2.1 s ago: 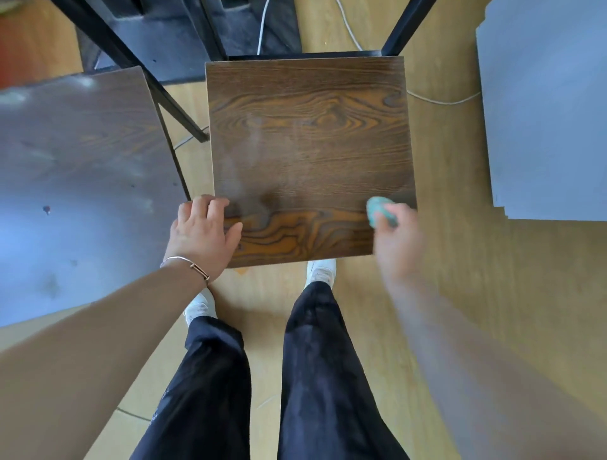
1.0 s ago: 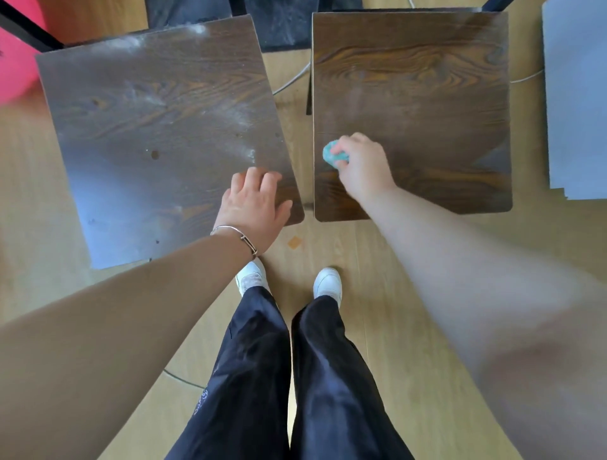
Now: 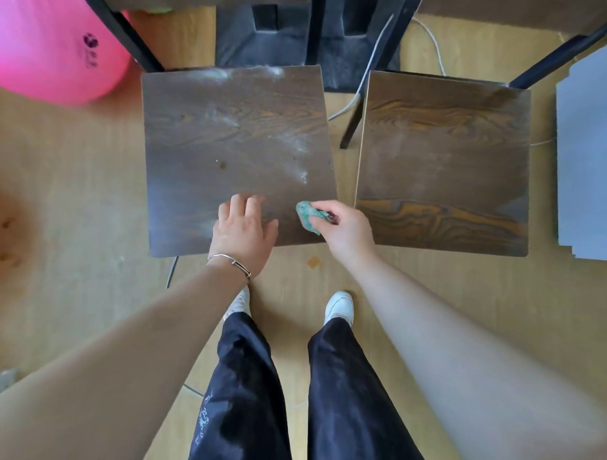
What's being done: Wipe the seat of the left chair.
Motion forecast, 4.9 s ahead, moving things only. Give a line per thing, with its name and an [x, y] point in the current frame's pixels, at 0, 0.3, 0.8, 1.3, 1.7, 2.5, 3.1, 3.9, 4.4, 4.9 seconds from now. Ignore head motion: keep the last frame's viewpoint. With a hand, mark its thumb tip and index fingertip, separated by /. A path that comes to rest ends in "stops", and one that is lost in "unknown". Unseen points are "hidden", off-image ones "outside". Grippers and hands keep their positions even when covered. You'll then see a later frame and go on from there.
green and white cleaning cloth: [311, 216] [258, 182] [215, 164] [222, 162] [221, 152] [223, 215] [240, 207] [242, 164] [249, 184] [214, 182]
left hand: [274, 219]/[259, 198] [213, 197]/[200, 175] [185, 175]/[171, 151] [207, 164]/[204, 162] [177, 162]/[176, 181] [177, 226]/[187, 209] [187, 206]/[187, 205] [194, 196]/[194, 196] [191, 181]/[184, 164] [171, 209]/[156, 176]
right hand: [313, 218]/[311, 205] [268, 195]/[259, 170] [238, 153]/[229, 151] [237, 156]/[230, 154] [281, 151]/[278, 147] [231, 188]/[220, 183] [279, 184]/[277, 187] [296, 186]/[293, 182] [291, 171]/[300, 164] [224, 180]/[229, 178]

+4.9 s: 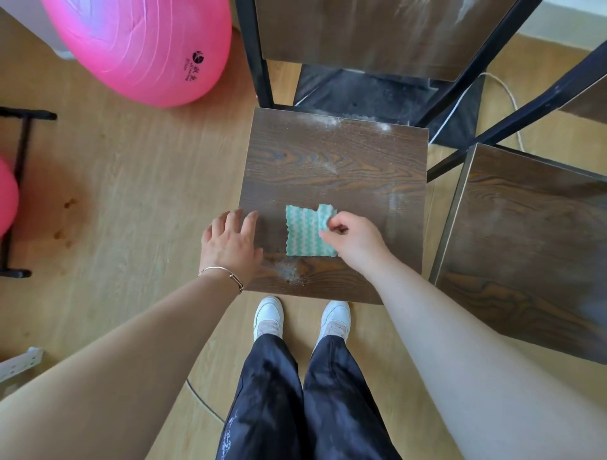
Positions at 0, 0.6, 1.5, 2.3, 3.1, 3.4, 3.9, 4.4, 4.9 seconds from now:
green and white cleaning cloth: [311, 230] [295, 221] [246, 175] [262, 187] [270, 210] [263, 275] [291, 158] [306, 113] [303, 177]
left hand: [260, 247]/[252, 212] [237, 235]/[228, 208] [201, 202]/[200, 174] [215, 211]/[212, 186] [219, 211]/[215, 185] [227, 240]/[226, 215] [249, 195]/[243, 171] [260, 163]/[254, 140] [253, 194]/[249, 170]
right hand: [322, 232]/[326, 229] [295, 235]/[292, 230] [245, 191]/[242, 185] [260, 195]/[267, 194] [265, 210]/[275, 219] [259, 280]/[267, 280] [292, 151]/[300, 164] [310, 100]/[317, 109] [304, 174]/[311, 180]

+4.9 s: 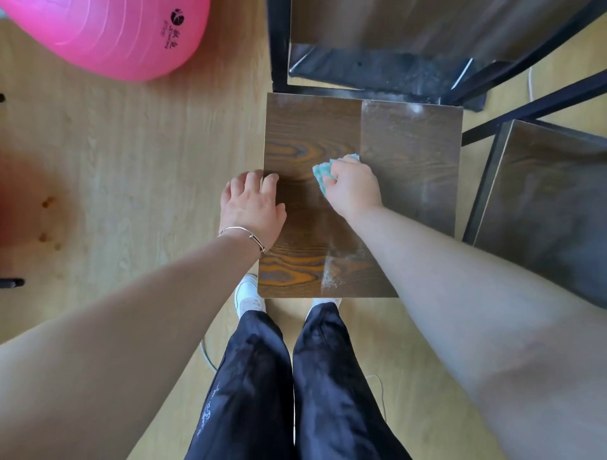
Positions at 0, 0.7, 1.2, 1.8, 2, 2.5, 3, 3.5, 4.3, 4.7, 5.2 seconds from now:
green and white cleaning cloth: [328, 173] [318, 283] [314, 105] [266, 125] [264, 184] [274, 274] [364, 100] [355, 198] [374, 211] [389, 94] [387, 134]
left hand: [280, 201]/[270, 172] [266, 246]/[260, 217] [229, 184]/[218, 156] [228, 193]/[215, 166] [226, 205]/[214, 179] [252, 241]/[243, 214] [312, 180]/[304, 151] [314, 215]/[305, 187] [334, 211]/[326, 181] [354, 173]/[348, 145] [344, 188]/[337, 159]
right hand: [331, 170]/[336, 174] [318, 285]/[329, 297] [326, 87]/[332, 97] [267, 115]/[274, 121] [260, 189]/[268, 198] [274, 282]/[283, 288] [371, 81]/[376, 88] [354, 205]/[359, 209] [373, 217]/[378, 225] [400, 92]/[401, 90] [392, 131]/[393, 132]

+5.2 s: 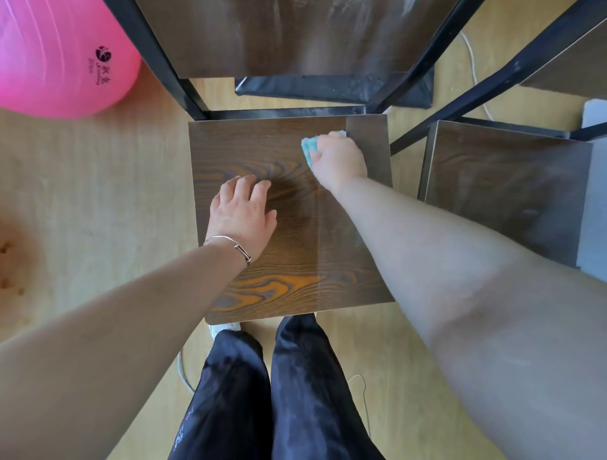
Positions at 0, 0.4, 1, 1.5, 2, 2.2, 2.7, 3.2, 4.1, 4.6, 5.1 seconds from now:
green and white cleaning cloth: [315, 148] [316, 266] [315, 291] [343, 123] [346, 230] [341, 273] [363, 225] [371, 120] [375, 288] [363, 175] [365, 275]
left hand: [272, 208]/[263, 180] [283, 250]/[278, 222] [286, 263]/[281, 234] [301, 212]/[291, 184] [318, 229]/[309, 201] [319, 254]/[313, 226] [323, 253]/[317, 224] [334, 221]/[326, 193] [342, 266]/[337, 238] [320, 257]/[312, 230] [322, 272]/[316, 244]
right hand: [317, 145]/[322, 144] [316, 274]/[317, 265] [317, 288]/[331, 301] [353, 106]/[359, 112] [348, 229]/[350, 233] [344, 273]/[347, 278] [367, 220]/[372, 234] [378, 109]/[381, 117] [380, 291]/[381, 295] [375, 167]/[376, 173] [366, 279]/[374, 288]

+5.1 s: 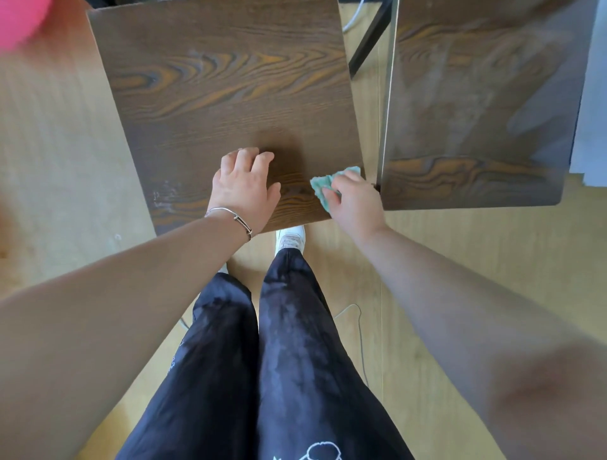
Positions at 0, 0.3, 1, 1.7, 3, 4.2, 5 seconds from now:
green and white cleaning cloth: [328, 186] [325, 195] [199, 219] [335, 37] [160, 184] [271, 163] [231, 174]
left hand: [275, 182]/[266, 152] [254, 201]/[247, 172] [134, 232]/[121, 206] [207, 157]/[194, 128] [100, 219]/[84, 192] [177, 200]/[173, 174] [173, 218]/[163, 190]
right hand: [330, 190]/[339, 199] [331, 195]/[336, 208] [205, 218]/[213, 230] [341, 12]/[343, 35] [151, 190]/[165, 190] [272, 162]/[276, 173] [231, 174]/[240, 184]

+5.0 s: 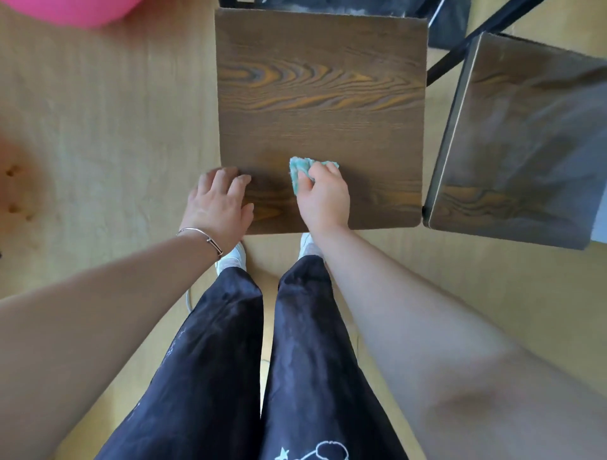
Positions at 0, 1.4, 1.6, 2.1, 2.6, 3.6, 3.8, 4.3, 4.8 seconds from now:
green and white cleaning cloth: [306, 172] [343, 187] [269, 176] [225, 122] [252, 213] [246, 214] [195, 225] [309, 112] [311, 107]
left hand: [249, 202]/[242, 176] [225, 196]/[218, 167] [195, 203]/[183, 175] [181, 202]/[169, 174] [187, 195]/[177, 163] [187, 193]/[178, 162] [163, 184]/[148, 151] [244, 160]/[231, 128] [261, 134]/[246, 107]
right hand: [307, 172]/[311, 182] [345, 189]/[346, 199] [269, 178]/[274, 185] [226, 117]/[239, 121] [252, 219]/[260, 221] [245, 215]/[250, 219] [198, 218]/[208, 229] [313, 129]/[309, 120] [297, 135]/[301, 128]

